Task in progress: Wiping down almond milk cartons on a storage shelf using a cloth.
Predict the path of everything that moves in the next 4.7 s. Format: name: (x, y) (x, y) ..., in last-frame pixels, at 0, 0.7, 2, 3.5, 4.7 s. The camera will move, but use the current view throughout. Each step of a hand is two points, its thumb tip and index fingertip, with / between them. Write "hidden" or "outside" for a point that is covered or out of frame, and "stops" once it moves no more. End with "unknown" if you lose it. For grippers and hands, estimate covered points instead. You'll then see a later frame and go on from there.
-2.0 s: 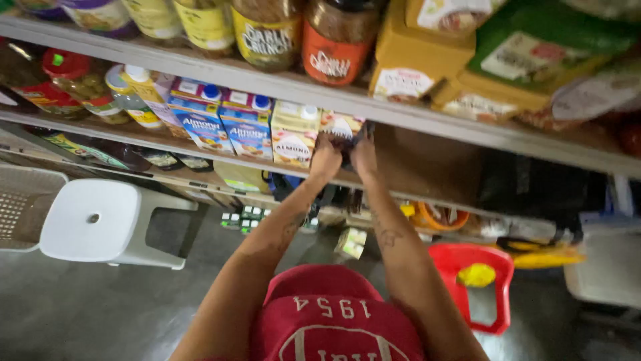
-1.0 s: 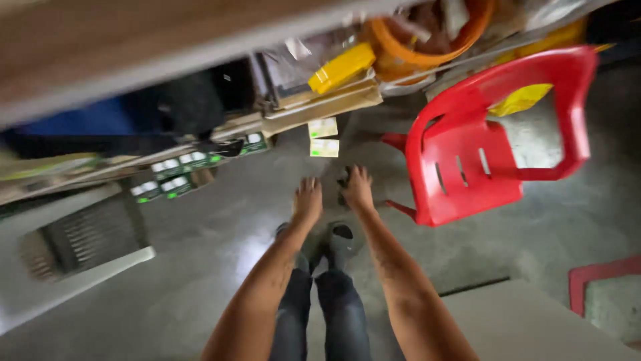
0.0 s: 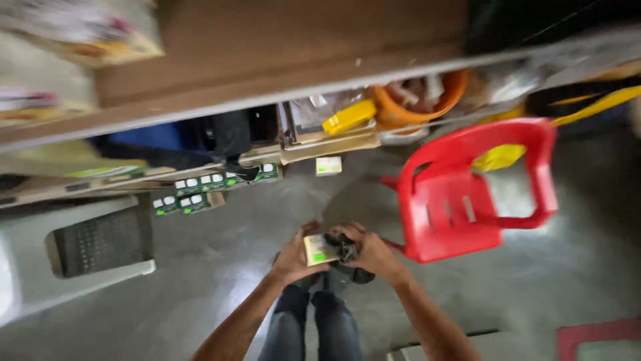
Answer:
dark grey cloth: (348, 255) (116, 326) (82, 253) (187, 147) (17, 214)
cream almond milk carton: (320, 250) (196, 267) outside (79, 150) (86, 139)
left hand: (330, 269)/(315, 221) (218, 343)/(151, 281) outside outside outside
right hand: (333, 261)/(331, 222) (69, 328)/(134, 266) (47, 172)/(6, 194) (168, 98)/(171, 58) outside

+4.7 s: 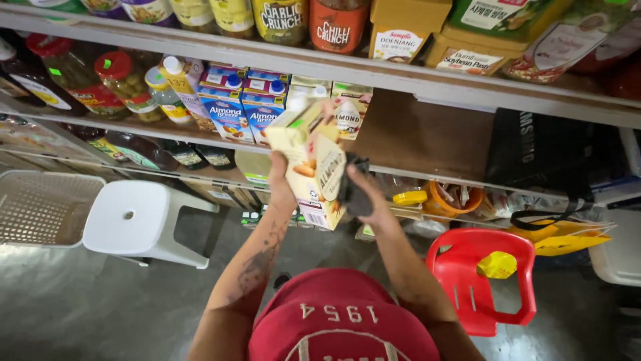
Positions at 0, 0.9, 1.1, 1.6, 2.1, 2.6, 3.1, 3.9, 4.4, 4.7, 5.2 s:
dark grey cloth: (354, 188) (353, 167) (363, 160) (376, 195) (329, 172) (337, 164) (352, 183) (355, 204) (348, 177) (335, 156) (343, 208)
cream almond milk carton: (312, 165) (299, 157) (298, 156) (327, 149) (315, 196) (303, 162) (304, 153) (307, 157) (310, 165) (314, 178) (316, 164)
left hand: (278, 148)/(303, 137) (274, 152)/(277, 136) (259, 166)/(278, 136) (306, 154)/(263, 127) (317, 159)/(321, 154) (291, 151)/(292, 129) (295, 129)/(285, 124) (285, 122)/(275, 93) (308, 158)/(275, 126) (316, 165)/(293, 134) (320, 152)/(282, 118)
right hand: (334, 158)/(331, 166) (357, 144)/(353, 145) (379, 152)/(355, 133) (364, 160)/(354, 151) (328, 168)/(331, 137) (332, 164)/(338, 142) (344, 172)/(347, 172) (335, 155)/(318, 158) (343, 154)/(361, 136) (338, 117)/(348, 86) (333, 185)/(341, 170)

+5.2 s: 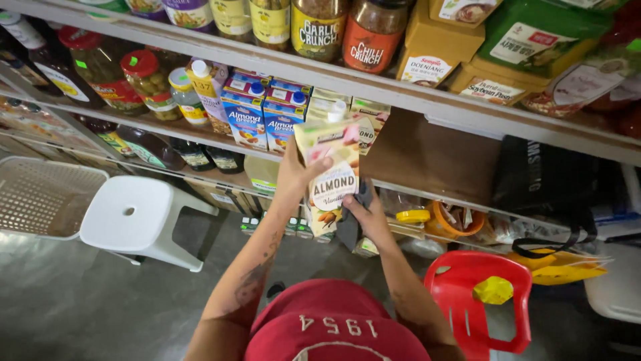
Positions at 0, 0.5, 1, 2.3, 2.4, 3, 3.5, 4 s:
dark grey cloth: (352, 221) (337, 184) (375, 198) (315, 198) (309, 199) (321, 233) (343, 198) (383, 181)
cream almond milk carton: (330, 175) (313, 196) (344, 194) (262, 172) (249, 164) (312, 173) (353, 193) (396, 181)
left hand: (339, 165)/(303, 128) (347, 181)/(332, 153) (356, 197)/(335, 161) (280, 202)/(224, 142) (268, 197)/(211, 138) (283, 167)/(310, 167) (320, 178)/(356, 180) (367, 173)/(405, 178)
right hand: (343, 197)/(352, 183) (324, 173)/(325, 158) (379, 162)/(378, 149) (307, 171)/(290, 167) (312, 180)/(298, 172) (328, 202)/(348, 184) (317, 223)/(332, 184) (370, 220)/(369, 206)

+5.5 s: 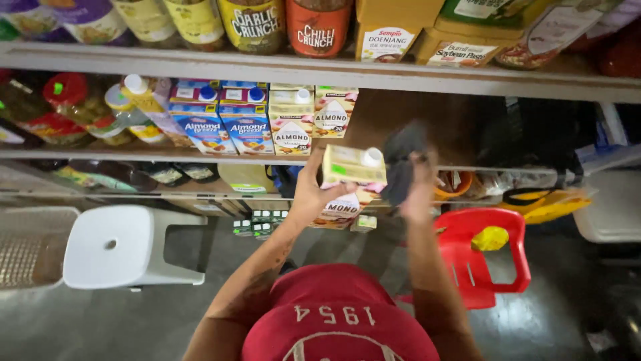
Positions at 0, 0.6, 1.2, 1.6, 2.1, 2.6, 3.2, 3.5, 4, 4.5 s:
dark grey cloth: (403, 160) (367, 138) (399, 191) (434, 156) (410, 199) (373, 147) (360, 195) (364, 196) (344, 165) (343, 151)
cream almond milk carton: (348, 186) (343, 180) (389, 143) (420, 162) (384, 163) (336, 149) (336, 165) (362, 167) (331, 135) (328, 113)
left hand: (360, 188)/(341, 155) (353, 185)/(336, 157) (413, 174)/(349, 103) (425, 189)/(389, 118) (384, 213)/(346, 129) (330, 142)/(307, 119) (333, 167)/(320, 151) (353, 182)/(337, 141) (334, 160)/(309, 136) (329, 134)/(319, 135)
right hand: (406, 173)/(406, 159) (392, 137)/(384, 135) (408, 166)/(407, 158) (402, 147)/(385, 122) (379, 138)/(362, 146) (377, 124)/(381, 103) (333, 205)/(355, 171) (346, 183)/(371, 159) (333, 148)/(363, 118) (339, 141)/(352, 125)

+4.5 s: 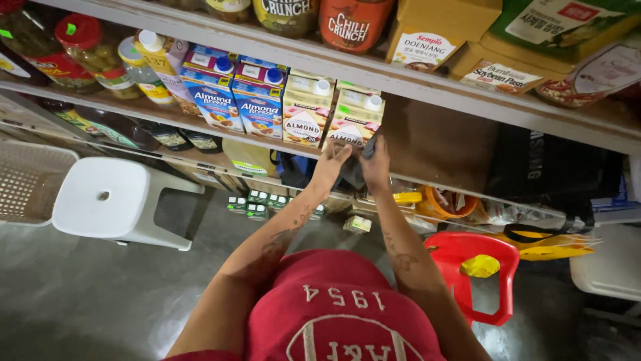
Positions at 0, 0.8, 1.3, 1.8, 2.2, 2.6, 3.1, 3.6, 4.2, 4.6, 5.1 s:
dark grey cloth: (359, 162) (357, 155) (355, 155) (352, 150) (352, 144) (353, 140) (376, 151) (364, 291) (381, 221) (377, 235) (444, 242)
cream almond milk carton: (354, 122) (350, 118) (351, 115) (349, 109) (350, 106) (351, 106) (357, 111) stops
cream almond milk carton: (358, 224) (358, 224) (358, 224) (358, 224) (358, 224) (358, 224) (358, 224) (358, 224) (363, 232) (367, 237) (367, 259)
left hand: (351, 146)/(339, 143) (347, 132)/(342, 129) (354, 128)/(351, 129) (355, 115)/(352, 115) (355, 117)/(349, 116) (351, 125)/(346, 121) (371, 172)/(363, 146) (355, 291)/(353, 288) (367, 226)/(371, 213) (364, 237)/(374, 224) (380, 270)/(366, 252)
right hand: (357, 152)/(373, 138) (346, 144)/(369, 136) (349, 140)/(369, 133) (350, 131)/(369, 124) (354, 128)/(371, 118) (354, 124)/(371, 115) (374, 146)/(395, 142) (361, 277)/(367, 275) (378, 231)/(383, 216) (372, 243)/(382, 229) (440, 255)/(436, 247)

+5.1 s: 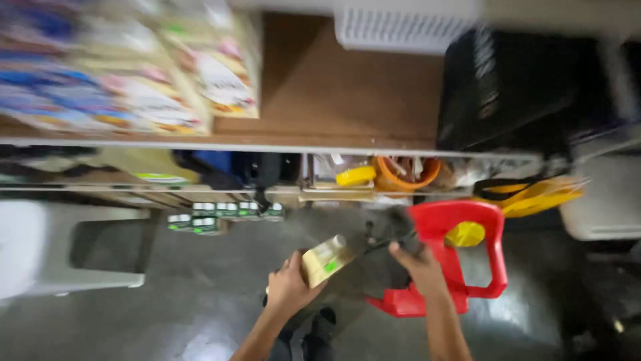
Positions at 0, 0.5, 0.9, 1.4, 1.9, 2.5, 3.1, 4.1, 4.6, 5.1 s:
dark grey cloth: (394, 229) (302, 199) (240, 133) (193, 119) (206, 238) (158, 261) (155, 176) (68, 233) (199, 265) (216, 260)
cream almond milk carton: (320, 263) (240, 254) (166, 239) (149, 242) (92, 173) (90, 186) (136, 193) (108, 225) (135, 195) (130, 211)
left hand: (324, 280)/(305, 260) (259, 269)/(244, 241) (123, 234)/(101, 191) (86, 266)/(63, 198) (98, 243)/outside outside/(42, 163) (40, 207)/(31, 163) outside/(22, 172) outside outside
right hand: (390, 246)/(387, 236) (277, 182)/(297, 176) (238, 143)/(240, 150) (248, 155)/(215, 180) (214, 207)/(206, 209) (138, 197)/(112, 196) (141, 100)/(174, 101) (33, 151)/(11, 88) (162, 235)/(191, 183) (197, 213)/(223, 172)

